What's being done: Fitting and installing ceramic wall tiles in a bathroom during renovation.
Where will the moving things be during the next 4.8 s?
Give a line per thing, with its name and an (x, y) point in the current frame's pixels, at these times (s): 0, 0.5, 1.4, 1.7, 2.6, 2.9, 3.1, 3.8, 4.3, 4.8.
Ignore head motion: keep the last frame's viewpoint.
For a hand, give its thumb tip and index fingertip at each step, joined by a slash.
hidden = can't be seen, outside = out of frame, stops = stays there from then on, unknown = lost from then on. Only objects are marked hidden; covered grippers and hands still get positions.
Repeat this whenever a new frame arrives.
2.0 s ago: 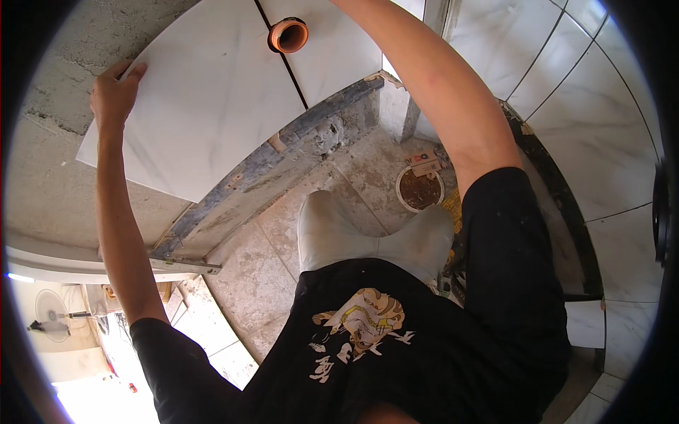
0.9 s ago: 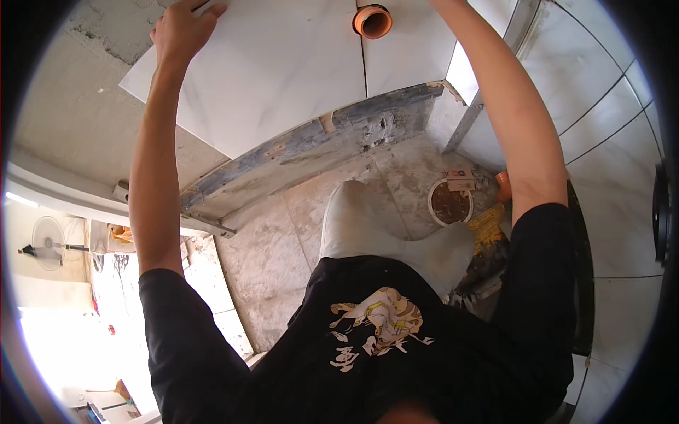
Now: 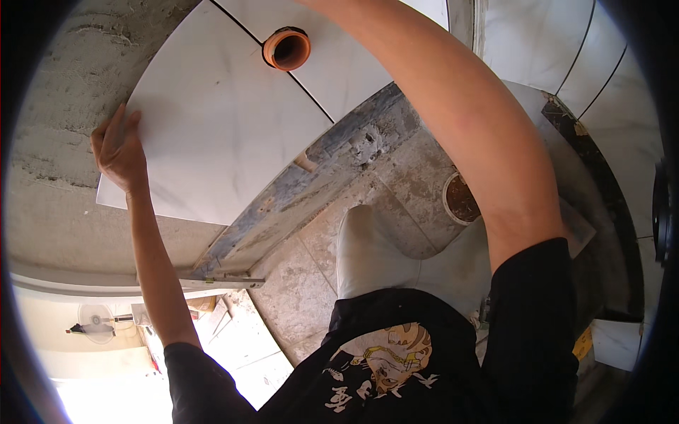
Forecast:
white marble-look tile with hole and deep notch: (334, 58) (329, 35) (328, 10) (340, 6) (342, 9) (340, 10) (337, 11) (323, 44) (334, 53) (344, 62)
left hand: (136, 115)/(124, 105) (135, 115)/(122, 108) (140, 115)/(128, 108) (137, 118)/(126, 110) (129, 123)/(120, 117) (131, 123)/(122, 117) (132, 118)/(123, 114) (129, 124)/(118, 123) (126, 117)/(114, 115) (128, 113)/(117, 111)

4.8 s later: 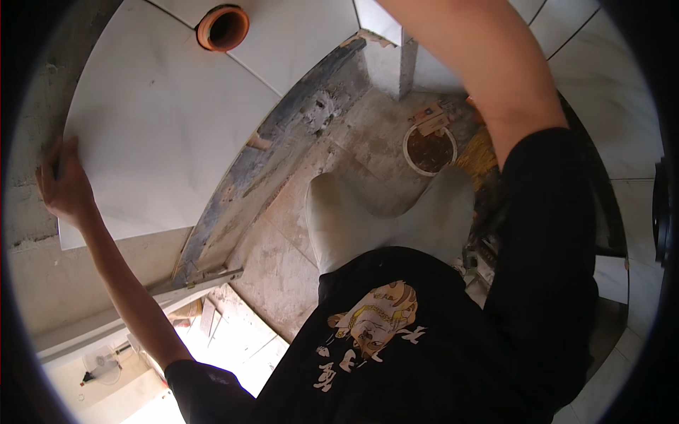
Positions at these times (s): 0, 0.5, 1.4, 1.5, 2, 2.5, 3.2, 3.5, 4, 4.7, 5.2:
white marble-look tile with hole and deep notch: (286, 32) (279, 10) outside outside outside outside outside outside outside outside outside
left hand: (68, 144)/(57, 146) (75, 140)/(64, 142) (143, 6)/outside (145, 3)/outside (153, 6)/(129, 2) outside/(125, 8) outside outside (150, 0)/(114, 8) (150, 0)/(116, 8) outside/(126, 1)
right hand: outside outside outside outside outside outside outside (329, 64)/(326, 65) (320, 56)/(328, 55) (324, 49)/(325, 55) (323, 48)/(326, 53)

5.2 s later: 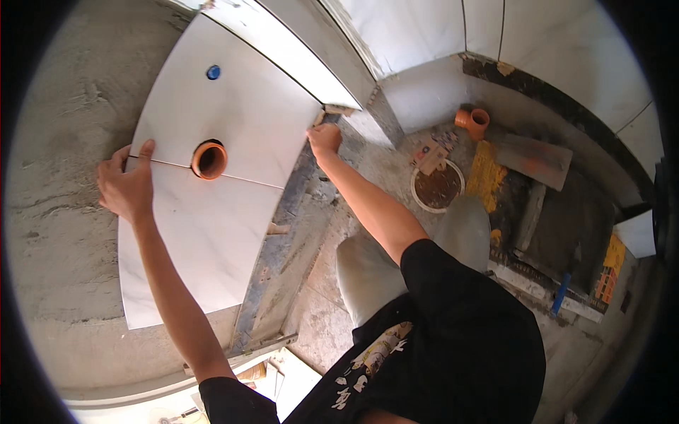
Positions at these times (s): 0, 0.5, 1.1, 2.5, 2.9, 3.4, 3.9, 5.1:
white marble-look tile with small notch: (196, 238) (188, 244) (194, 239) (200, 242) (193, 246) (178, 248) (179, 260) (272, 292)
white marble-look tile with hole and deep notch: (233, 108) (227, 112) (234, 115) (228, 135) (228, 139) (233, 124) (228, 130) (235, 141)
left hand: (151, 144)/(128, 151) (151, 148)/(130, 154) (150, 145)/(129, 153) (145, 146)/(129, 138) (150, 153)/(131, 150) (135, 263)/(114, 256) (136, 266)/(123, 261) (247, 304)/(241, 300)
right hand: (306, 130)/(311, 134) (308, 133)/(312, 135) (315, 134)/(315, 132) (151, 119)/(144, 112) (154, 117)/(144, 110) (155, 117)/(146, 108) (156, 120)/(150, 112) (154, 112)/(148, 101)

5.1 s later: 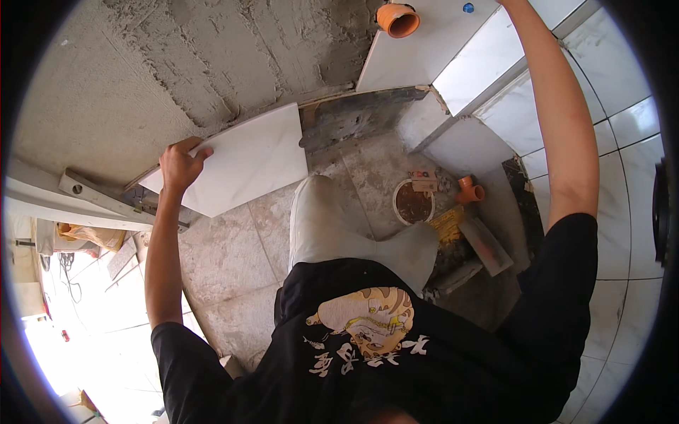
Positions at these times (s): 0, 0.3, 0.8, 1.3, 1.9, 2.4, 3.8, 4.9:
white marble-look tile with hole and deep notch: (424, 40) (429, 30) (433, 26) (438, 34) (423, 25) (410, 16) stops
small folded cardboard shims: hidden hidden hidden outside (422, 99) hidden hidden hidden
left hand: (207, 150)/(201, 141) (216, 148)/(208, 140) (212, 146)/(203, 138) (324, 41)/(338, 21) outside outside stops
right hand: outside outside outside outside (413, 87)/(408, 95) (408, 84)/(404, 86) (405, 85)/(403, 92) (404, 83)/(400, 89)

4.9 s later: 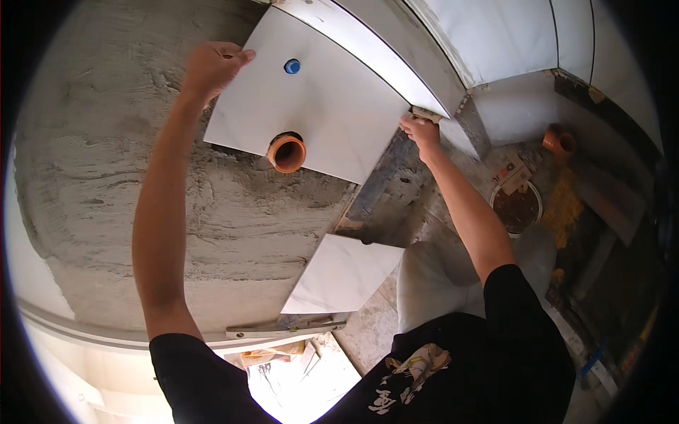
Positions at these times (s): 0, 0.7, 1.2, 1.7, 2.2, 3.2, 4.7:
white marble-look tile with hole and deep notch: (308, 101) (307, 101) (308, 101) (307, 100) (315, 95) (323, 92) (316, 159)
left hand: (251, 53)/(243, 58) (252, 49)/(244, 53) (248, 53)/(240, 58) (252, 51)/(244, 54) (256, 40)/(251, 44) (258, 53)/(246, 52) (234, 156)/(222, 134)
right hand: (400, 119)/(404, 126) (402, 116)/(407, 116) (399, 116)/(402, 117) (401, 117)/(403, 118) (406, 116)/(411, 118) (407, 114)/(410, 113) (424, 138)/(426, 138)

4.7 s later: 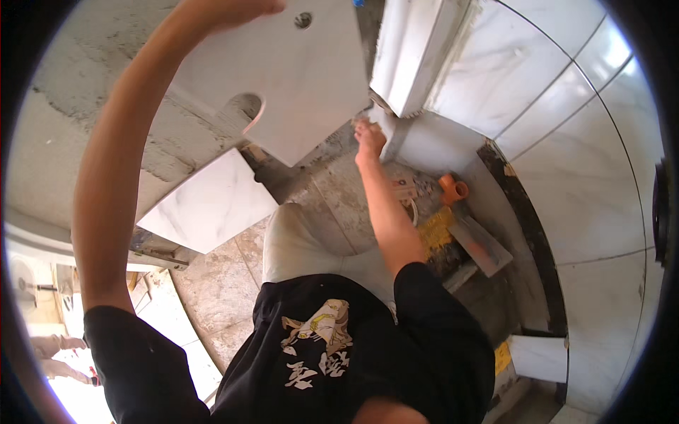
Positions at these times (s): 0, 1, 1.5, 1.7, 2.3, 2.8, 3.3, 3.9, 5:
white marble-look tile with hole and deep notch: (286, 74) (324, 151) (321, 145) (324, 145) (310, 151) stops
small folded cardboard shims: (362, 121) (404, 261) (381, 249) (372, 235) (342, 216) (342, 233) (354, 238) (348, 238) (338, 242)
left hand: (275, 9)/outside (318, 129)/(317, 116) (321, 121)/(319, 114) (329, 127)/(328, 109) (332, 231)/(330, 209) (333, 233)/(341, 228) (338, 239)/(337, 233) (342, 244)/(346, 233) (330, 246)/(337, 240)
right hand: (361, 121)/(361, 122) (408, 259)/(402, 256) (385, 246)/(381, 248) (377, 237)/(375, 237) (346, 217)/(347, 215) (353, 238)/(353, 230) (353, 243)/(354, 236) (354, 241)/(353, 237) (340, 241)/(345, 238)

